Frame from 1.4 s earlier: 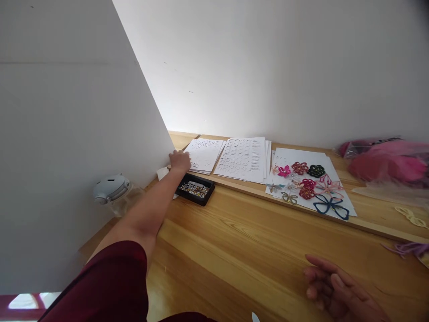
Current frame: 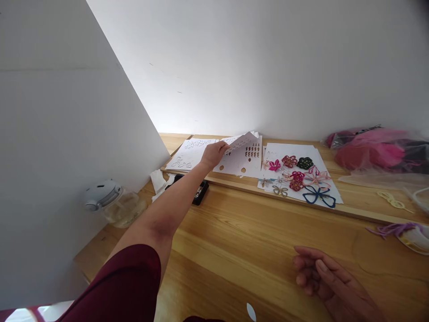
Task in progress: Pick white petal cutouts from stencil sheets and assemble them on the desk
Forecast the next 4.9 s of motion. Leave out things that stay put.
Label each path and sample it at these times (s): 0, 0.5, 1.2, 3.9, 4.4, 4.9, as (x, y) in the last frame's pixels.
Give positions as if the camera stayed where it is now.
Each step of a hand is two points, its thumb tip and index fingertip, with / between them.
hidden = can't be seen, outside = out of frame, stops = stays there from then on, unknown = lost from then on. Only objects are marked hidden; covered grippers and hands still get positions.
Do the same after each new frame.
stack of stencil sheets with floral outlines: (190, 155) (190, 155) (190, 155) (192, 127) (237, 143) (238, 152)
stack of stencil sheets with rows of petals: (240, 146) (239, 145) (238, 148) (236, 157) (236, 157) hidden
left hand: (228, 145)/(227, 150) (229, 148)/(228, 153) (232, 158)/(231, 159) (174, 133)/(169, 133) (218, 149)/(215, 151) (218, 156)/(213, 154)

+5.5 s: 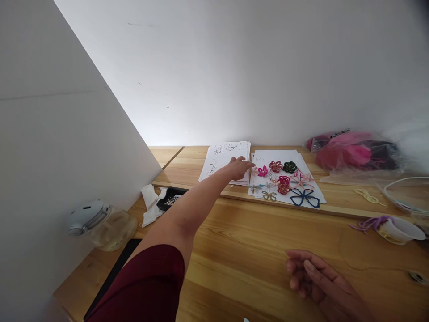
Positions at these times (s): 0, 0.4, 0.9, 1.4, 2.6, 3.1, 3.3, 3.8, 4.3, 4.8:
left hand: (242, 171)/(256, 166) (242, 169)/(256, 161) (241, 185)/(250, 179) (241, 186)/(250, 187) unknown
right hand: (305, 259)/(290, 254) (304, 259)/(290, 255) (305, 259)/(290, 255) (305, 260)/(289, 254) (288, 292)/(278, 278) (283, 290)/(277, 274) (279, 293)/(275, 276) (283, 300)/(277, 283) (285, 300)/(277, 286) (286, 305)/(277, 292)

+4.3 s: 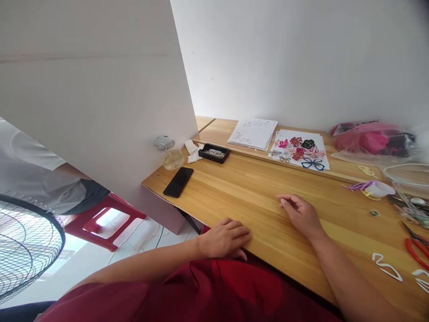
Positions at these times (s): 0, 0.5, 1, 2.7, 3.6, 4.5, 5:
stack of stencil sheets with floral outlines: (253, 132) (253, 132) (253, 132) (253, 132) (251, 132) (251, 131) (251, 122)
left hand: (248, 260)/(255, 237) (238, 236)/(241, 238) (255, 164)/(251, 163) (234, 133)/(233, 133) (231, 135)/(231, 135) (230, 134)/(229, 133) (233, 131)/(234, 131)

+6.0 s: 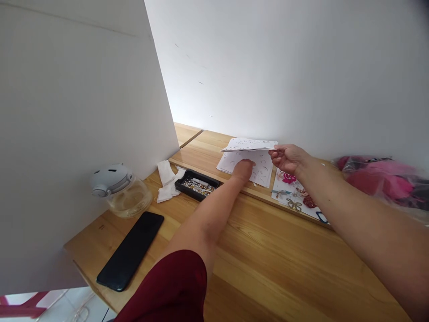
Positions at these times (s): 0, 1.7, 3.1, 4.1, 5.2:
stack of stencil sheets with floral outlines: (250, 144) hidden (248, 158) (248, 154) (251, 150)
left hand: (250, 166)/(255, 165) (301, 301)/(295, 293) (300, 299)/(296, 293) (269, 227)/(268, 213) (254, 176)/(255, 176)

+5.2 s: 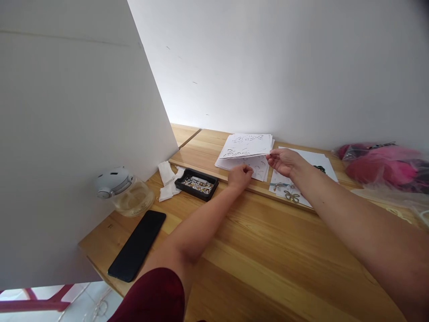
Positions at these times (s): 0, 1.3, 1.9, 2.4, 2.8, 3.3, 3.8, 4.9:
stack of stencil sheets with rows of petals: (245, 165) (245, 165) (245, 161) (246, 160) (245, 159) (247, 160) (249, 154) (245, 151)
left hand: (251, 171)/(252, 171) (240, 171)/(244, 165) (240, 163)/(243, 162) (242, 165)/(244, 165) (242, 165)/(241, 167) (244, 164)/(244, 166) (246, 163)/(247, 160) (246, 153)/(244, 155)
right hand: (269, 146)/(268, 148) (272, 155)/(274, 150) (271, 155)/(273, 149) (272, 155)/(273, 150) (271, 155)/(274, 149) (274, 156)/(275, 149) (274, 151)/(275, 144) (270, 162)/(272, 160)

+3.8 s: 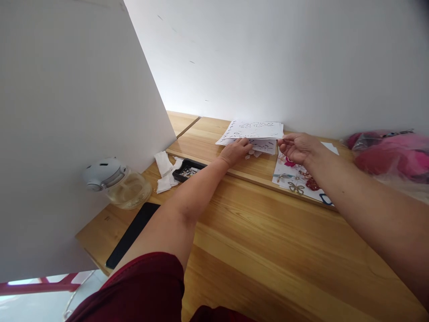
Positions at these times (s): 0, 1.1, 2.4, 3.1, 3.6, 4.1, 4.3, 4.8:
bunch of small white paper cutouts: (253, 154) (253, 154) (253, 154) (242, 158) (243, 158) (240, 160) (238, 160) (242, 167)
left hand: (248, 152)/(249, 149) (249, 142)/(247, 145) (245, 137)/(247, 137) (246, 136)/(249, 137) (245, 137)/(248, 139) (243, 138)/(247, 140) (243, 137)/(247, 140) (241, 144)/(244, 145)
right hand: (280, 140)/(282, 132) (275, 152)/(278, 149) (250, 146)/(251, 143) (248, 144)/(251, 142) (248, 146)/(251, 146) (235, 155)/(234, 153) (237, 162)/(234, 161) (231, 178)/(236, 162)

